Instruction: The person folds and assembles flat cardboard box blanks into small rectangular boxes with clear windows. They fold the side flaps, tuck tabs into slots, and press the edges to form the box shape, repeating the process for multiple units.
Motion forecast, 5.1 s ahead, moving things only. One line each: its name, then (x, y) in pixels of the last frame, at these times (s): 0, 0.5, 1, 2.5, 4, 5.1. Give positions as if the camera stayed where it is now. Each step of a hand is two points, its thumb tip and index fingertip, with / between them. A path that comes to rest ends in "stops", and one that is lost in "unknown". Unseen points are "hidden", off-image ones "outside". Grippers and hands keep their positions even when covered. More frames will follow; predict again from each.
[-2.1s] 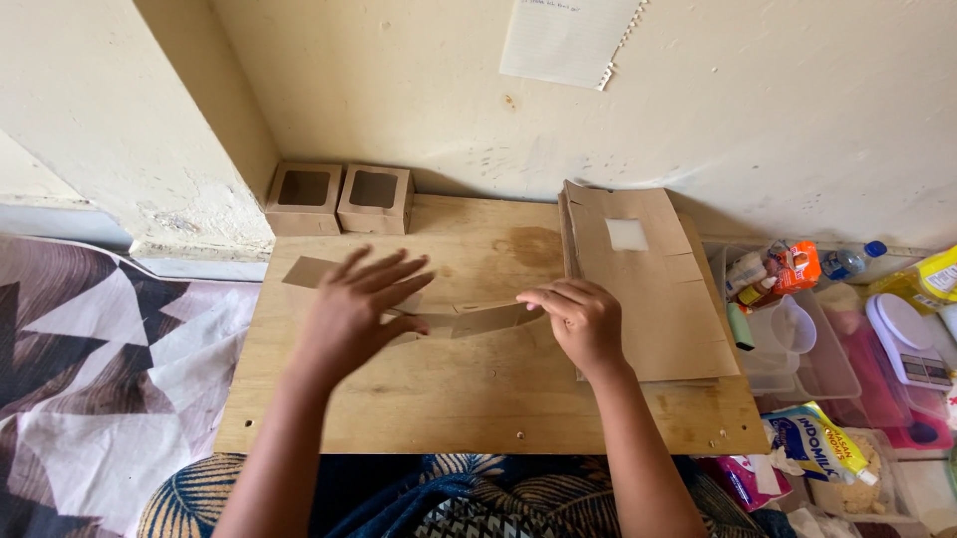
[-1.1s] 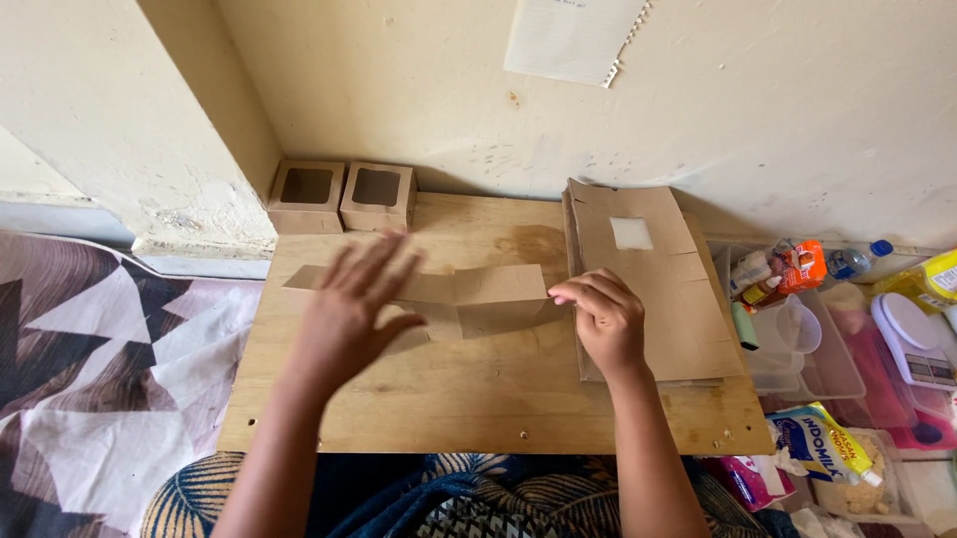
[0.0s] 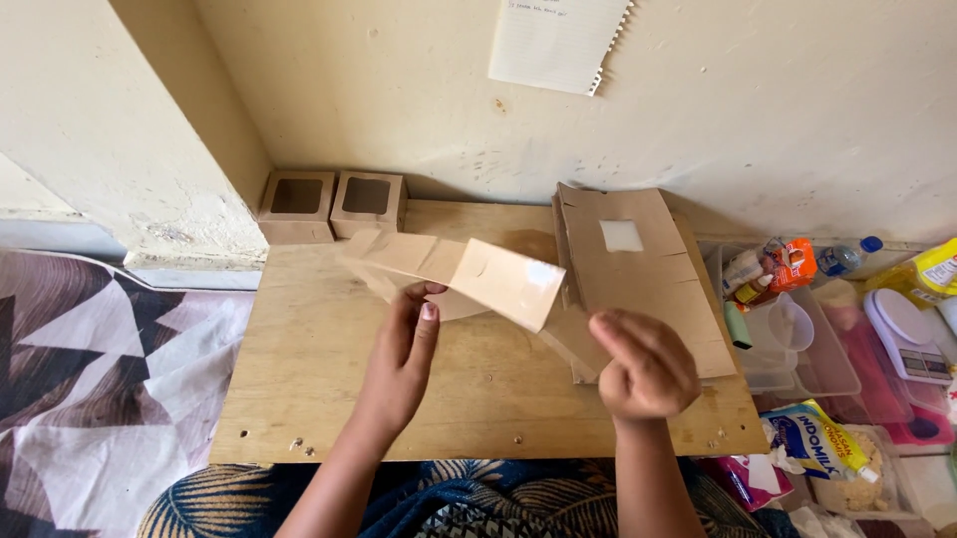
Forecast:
brown cardboard box blank with window: (456, 272) (446, 310) (454, 323) (403, 321) stops
left hand: (426, 302)/(443, 282) (423, 328)/(430, 309) (430, 332)/(414, 281) (459, 339)/(481, 318) (487, 338)/(490, 299) (490, 337)/(498, 310)
right hand: (623, 329)/(591, 328) (499, 425)/(477, 373) (506, 318)/(519, 281) (494, 362)/(494, 336) (504, 313)/(512, 309) (495, 339)/(509, 320)

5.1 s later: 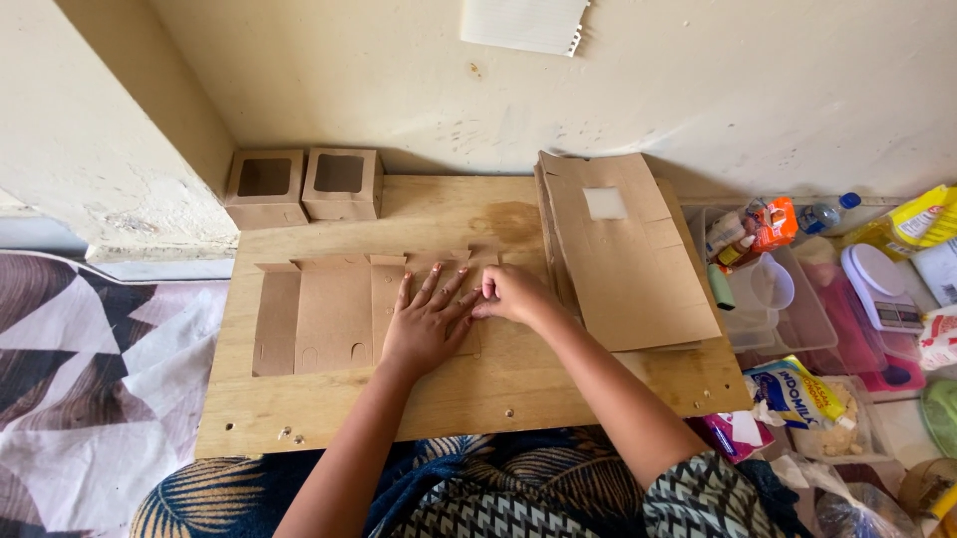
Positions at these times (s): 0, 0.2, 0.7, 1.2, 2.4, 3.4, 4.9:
left hand: (474, 319)/(481, 291) (471, 320)/(480, 292) (469, 321)/(481, 293) (469, 321)/(481, 295) (436, 370)/(443, 309) (451, 352)/(448, 331) (446, 316)/(440, 292)
right hand: (480, 320)/(493, 300) (476, 323)/(491, 298) (495, 329)/(497, 296) (497, 334)/(501, 307) (481, 322)/(493, 308) (486, 341)/(480, 324) (466, 311)/(472, 292)

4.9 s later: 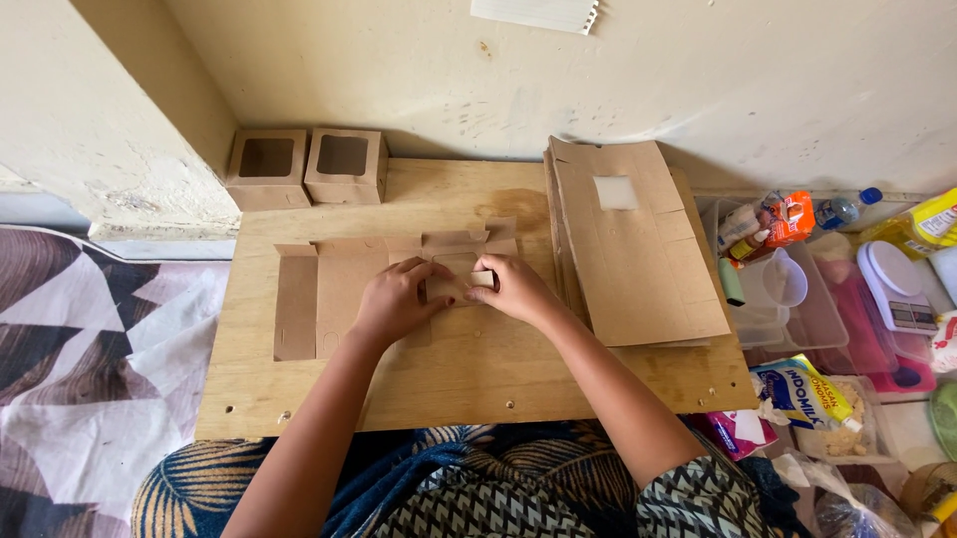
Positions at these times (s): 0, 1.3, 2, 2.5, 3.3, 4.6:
right hand: (470, 299)/(477, 279) (448, 316)/(476, 286) (484, 304)/(491, 281) (493, 315)/(476, 317) (473, 314)/(465, 329) (481, 312)/(482, 289)

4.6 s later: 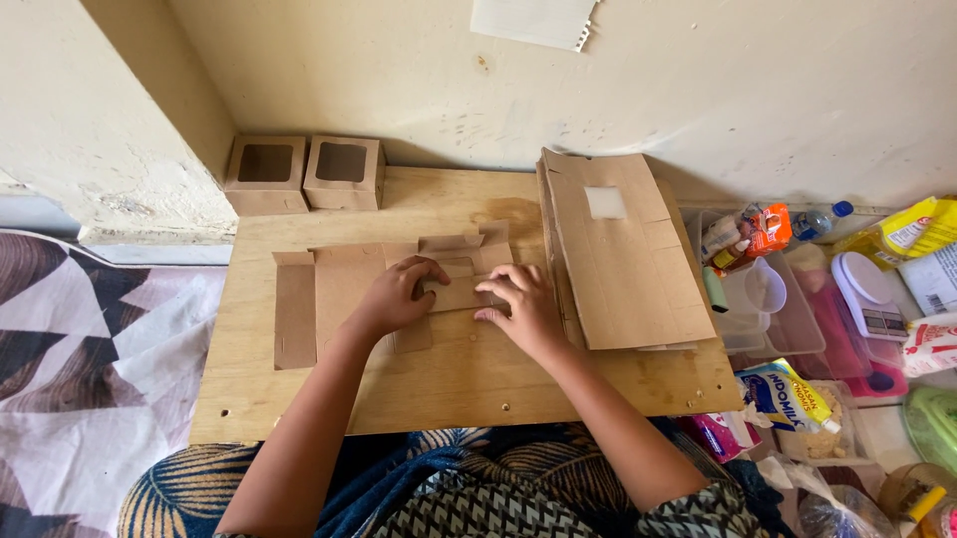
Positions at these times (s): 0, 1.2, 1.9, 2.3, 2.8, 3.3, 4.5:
brown cardboard box blank with window: (392, 299) (412, 297) (419, 294) stops
left hand: (434, 297)/(444, 283) (473, 359)/(465, 299) (466, 365)/(457, 305) (426, 306)/(433, 278) (422, 307)/(432, 275) (434, 315)/(427, 273) (429, 317)/(437, 270)
right hand: (480, 313)/(480, 290) (501, 292)/(497, 303) (468, 312)/(463, 305) (465, 338)/(453, 319) (440, 305)/(445, 306) (431, 299)/(445, 289) (450, 311)/(446, 297)

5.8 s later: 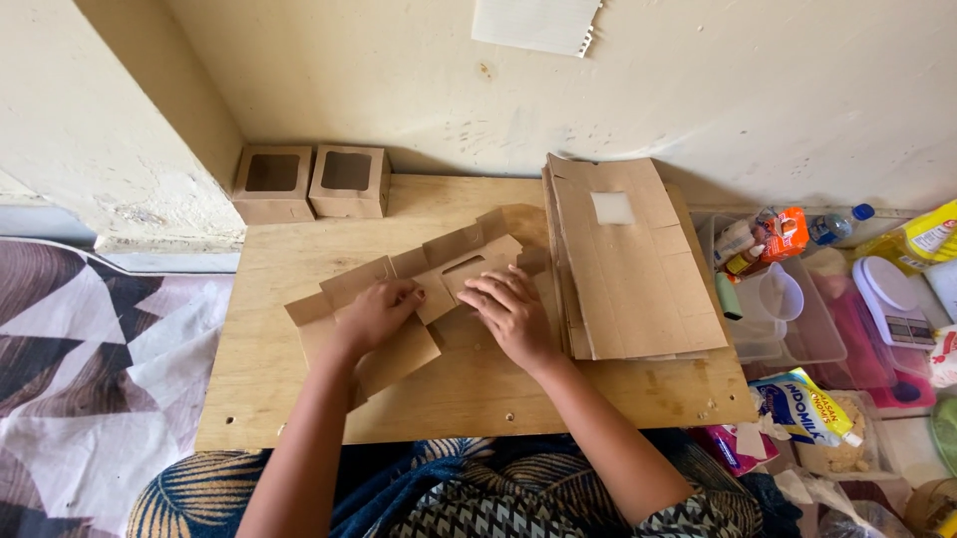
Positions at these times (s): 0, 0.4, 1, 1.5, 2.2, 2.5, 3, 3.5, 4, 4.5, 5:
brown cardboard box blank with window: (422, 302) (425, 296) (422, 287) (413, 287) (473, 288) stops
left hand: (424, 296)/(423, 296) (452, 333)/(439, 278) (415, 295)/(420, 302) (420, 324)/(438, 309) (455, 341)/(477, 321) (464, 339)/(474, 318) (447, 360)/(441, 340) (427, 350)/(437, 347) (426, 361)/(432, 349) (427, 333)/(424, 316) (425, 329)/(423, 303)
right hand: (470, 305)/(462, 292) (475, 279)/(464, 285) (491, 297)/(492, 269) (533, 283)/(521, 288) (582, 301)/(553, 286) (498, 341)/(465, 299) (462, 359)/(463, 336) (471, 342)/(468, 335) (470, 354)/(464, 340) (454, 328)/(452, 307) (458, 325)/(454, 302)

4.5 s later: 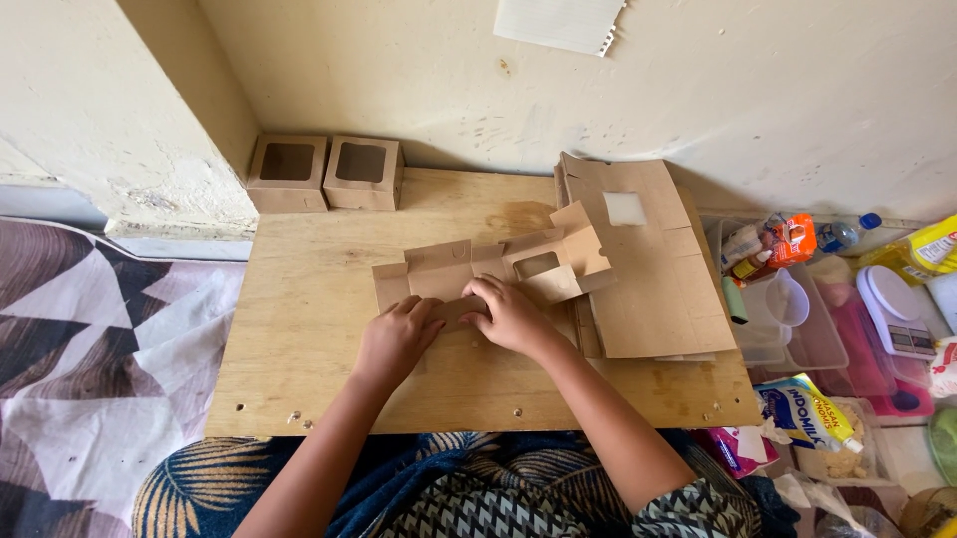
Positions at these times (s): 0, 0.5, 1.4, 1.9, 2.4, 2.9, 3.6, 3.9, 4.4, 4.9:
brown cardboard box blank with window: (486, 279) (488, 280) (490, 284) (489, 280) (492, 277) (493, 278) (495, 274) (493, 273) (495, 256) (493, 255)
left hand: (439, 325)/(436, 308) (436, 322)/(435, 295) (438, 327)/(440, 315) (434, 328)/(437, 307) (426, 322)/(440, 306) (426, 327)/(422, 298) (426, 326)/(421, 295) (426, 324)/(433, 296) (432, 306)/(440, 279) (403, 286)/(390, 270)
right hand: (466, 320)/(465, 300) (469, 318)/(466, 295) (457, 326)/(462, 311) (450, 339)/(459, 302) (474, 332)/(476, 308) (429, 343)/(435, 313) (445, 341)/(438, 285) (478, 333)/(466, 285) (445, 332)/(444, 300) (441, 323)/(439, 308)

